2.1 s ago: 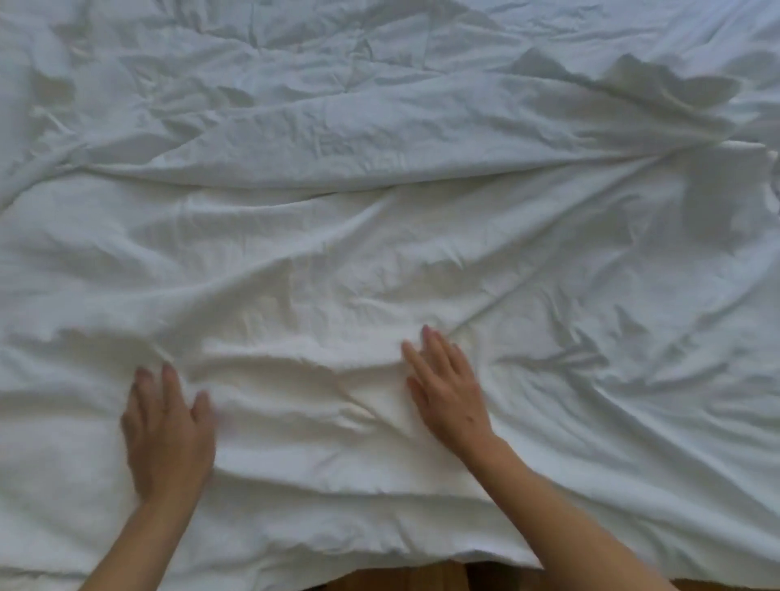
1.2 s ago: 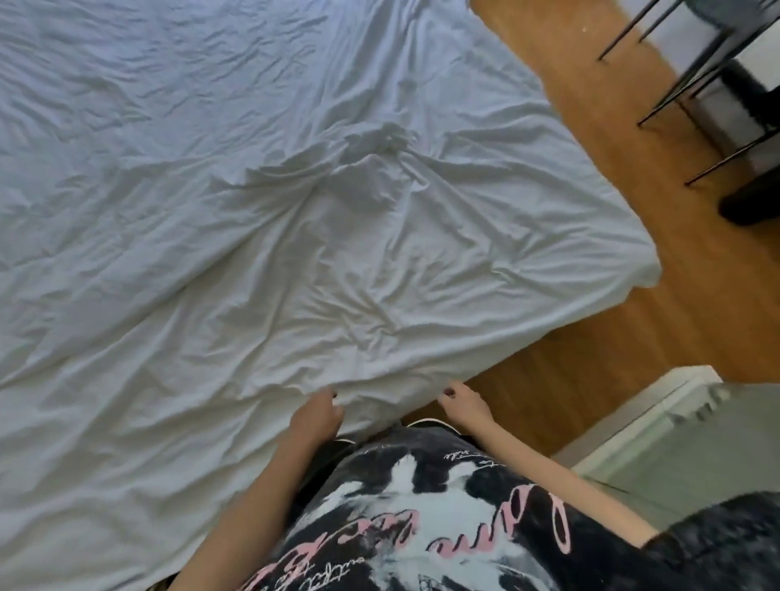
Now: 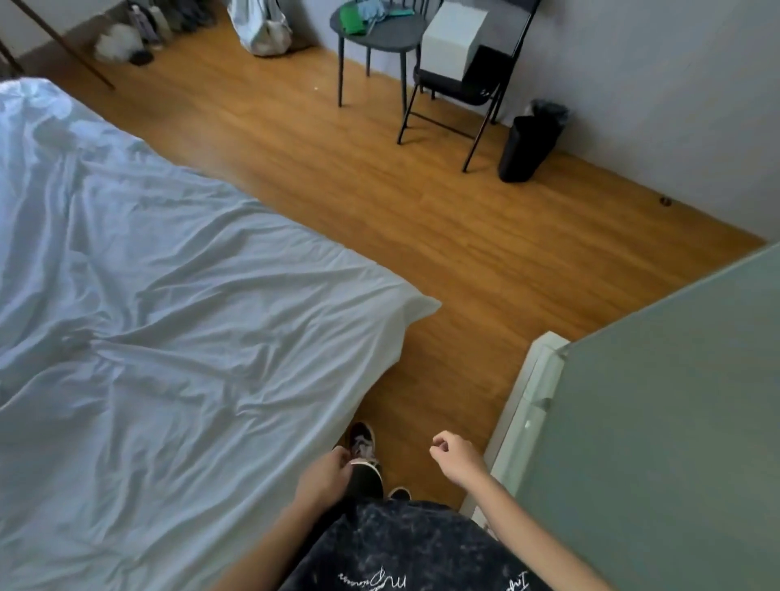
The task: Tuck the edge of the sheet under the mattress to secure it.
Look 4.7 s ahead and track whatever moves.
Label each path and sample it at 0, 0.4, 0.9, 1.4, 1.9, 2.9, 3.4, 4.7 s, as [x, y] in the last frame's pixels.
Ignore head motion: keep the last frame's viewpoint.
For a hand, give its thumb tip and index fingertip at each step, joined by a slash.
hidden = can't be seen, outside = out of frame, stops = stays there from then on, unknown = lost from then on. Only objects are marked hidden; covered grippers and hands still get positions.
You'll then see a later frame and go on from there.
left hand: [348, 462]/[350, 460] [406, 303]/[402, 302] [412, 226]/[405, 231] [402, 162]/[400, 172] [321, 74]/[320, 85] [105, 15]/[108, 27] outside/[0, 16] outside
right hand: [431, 444]/[431, 442] [491, 300]/[489, 303] [484, 188]/[481, 194] [450, 117]/[448, 125] [354, 48]/[354, 55] outside outside outside

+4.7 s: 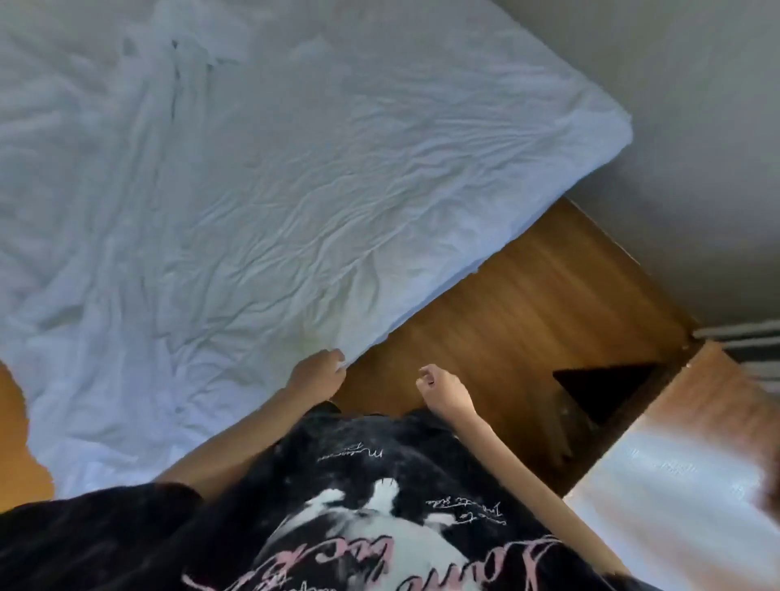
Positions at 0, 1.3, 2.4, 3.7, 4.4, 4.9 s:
white bed sheet: [110, 146] [110, 146] [150, 123] [191, 100] [191, 87] [189, 85]
left hand: [342, 366]/[343, 359] [188, 248]/[184, 250] [221, 187]/[223, 189] [259, 126]/[259, 126] [258, 148]/[250, 137] [235, 134]/[236, 138]
right hand: [421, 379]/[420, 372] [271, 180]/[271, 187] [229, 116]/[244, 120] [253, 49]/[256, 46] [253, 65]/[248, 56] [300, 89]/[294, 88]

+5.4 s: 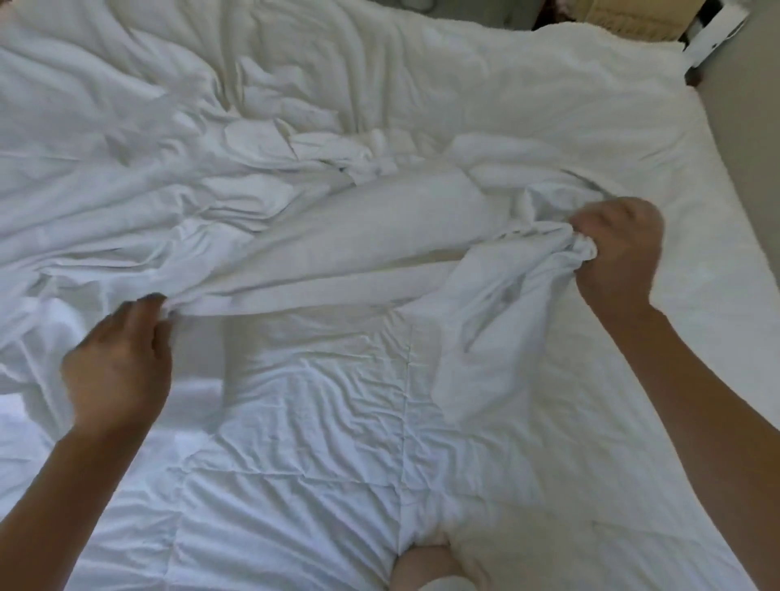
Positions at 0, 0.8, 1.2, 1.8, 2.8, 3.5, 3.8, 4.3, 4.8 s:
white bed sheet: [292, 183] [311, 254] [270, 301] [345, 348] [495, 479] [510, 502] [573, 535] [504, 496] [566, 522]
left hand: [157, 310]/[153, 303] [295, 413]/[290, 417] [159, 579]/outside [365, 530]/[352, 475] outside outside outside outside outside
right hand: [584, 229]/[576, 225] [446, 424]/[438, 406] outside [466, 574]/[502, 535] outside outside outside outside outside

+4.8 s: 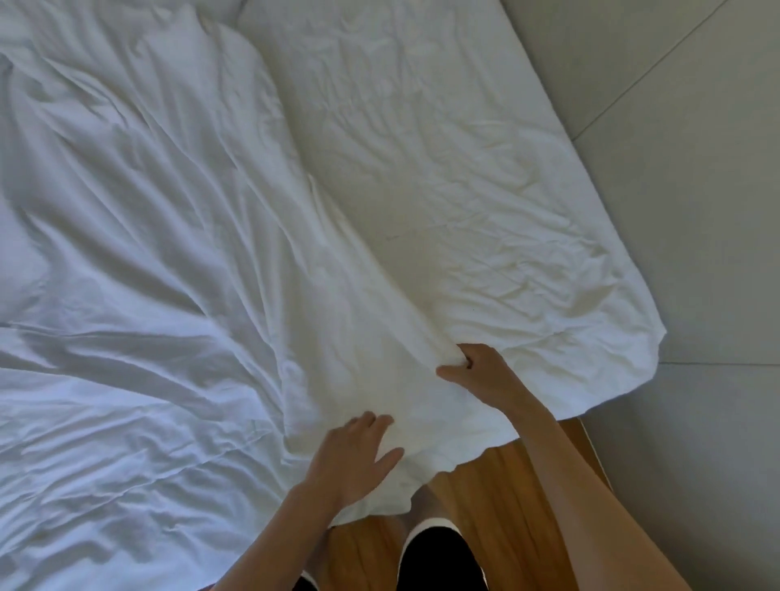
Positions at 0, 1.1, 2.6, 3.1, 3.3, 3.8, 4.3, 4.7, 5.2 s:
white bed sheet: [158, 195] [259, 28] [461, 240] [509, 286] [496, 289] [206, 130] stops
left hand: [400, 439]/[393, 415] [602, 331]/[591, 315] [717, 428]/[691, 426] [759, 458]/[746, 456] [774, 493]/[729, 473] [614, 490]/[592, 482] outside outside outside
right hand: [435, 369]/[441, 371] [581, 258]/[564, 254] [675, 299]/[691, 312] [714, 329]/[715, 346] [695, 359]/[688, 346] [654, 412]/[635, 387] [475, 533]/[454, 505] [265, 550]/[262, 529] outside

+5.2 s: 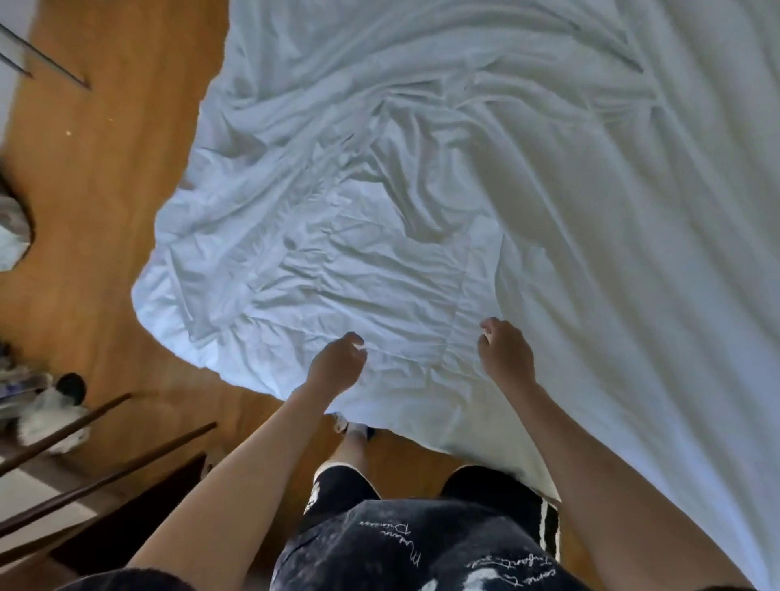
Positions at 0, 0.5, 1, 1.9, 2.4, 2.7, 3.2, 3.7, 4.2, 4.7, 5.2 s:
white bed sheet: [536, 122] [536, 122] [281, 164] [33, 189] [60, 254] [33, 257] [607, 137] stops
left hand: [360, 348]/[359, 343] [236, 325]/[232, 292] [168, 322]/[188, 317] outside/[5, 341] outside outside outside outside outside outside outside
right hand: [488, 336]/[485, 323] [297, 318]/[314, 299] [211, 317]/[227, 324] [81, 343]/[81, 333] [51, 402]/[48, 390] [6, 430]/[22, 420] outside/[17, 393] outside outside outside outside

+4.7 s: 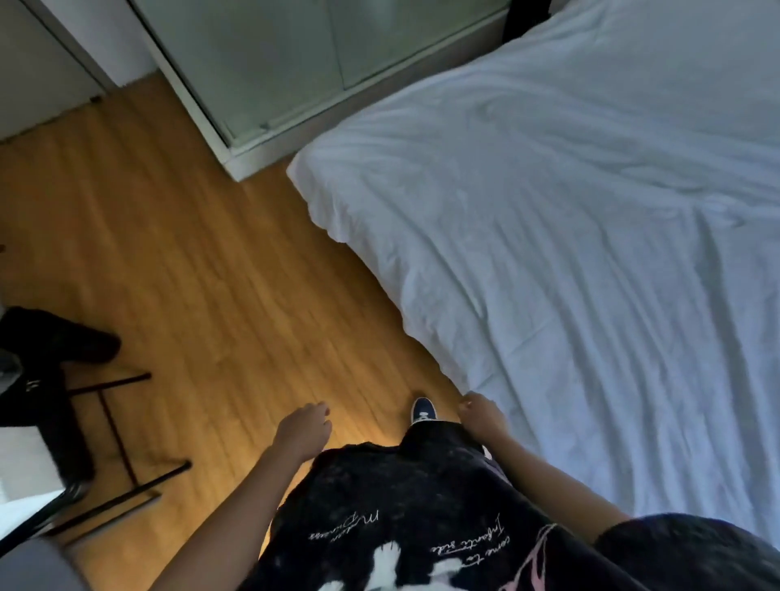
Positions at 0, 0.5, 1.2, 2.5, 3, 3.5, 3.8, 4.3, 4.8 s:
white bed sheet: [634, 219] [634, 219] [634, 219] [446, 287] [444, 289] [444, 281] [431, 276] [415, 250] [415, 250]
left hand: [329, 415]/[328, 407] [255, 274]/[265, 277] [325, 283]/[334, 281] [389, 297]/[399, 300] [382, 301]/[382, 299] [378, 284]/[384, 283] [368, 285]/[371, 289] [355, 283]/[358, 283] [344, 259]/[346, 249]
right hand: [466, 407]/[460, 413] [361, 267]/[359, 273] [368, 323]/[370, 324] [413, 340]/[414, 329] [423, 352]/[422, 350] [425, 356]/[425, 351] [425, 363]/[423, 357] [397, 328]/[404, 322] [349, 269]/[349, 261]

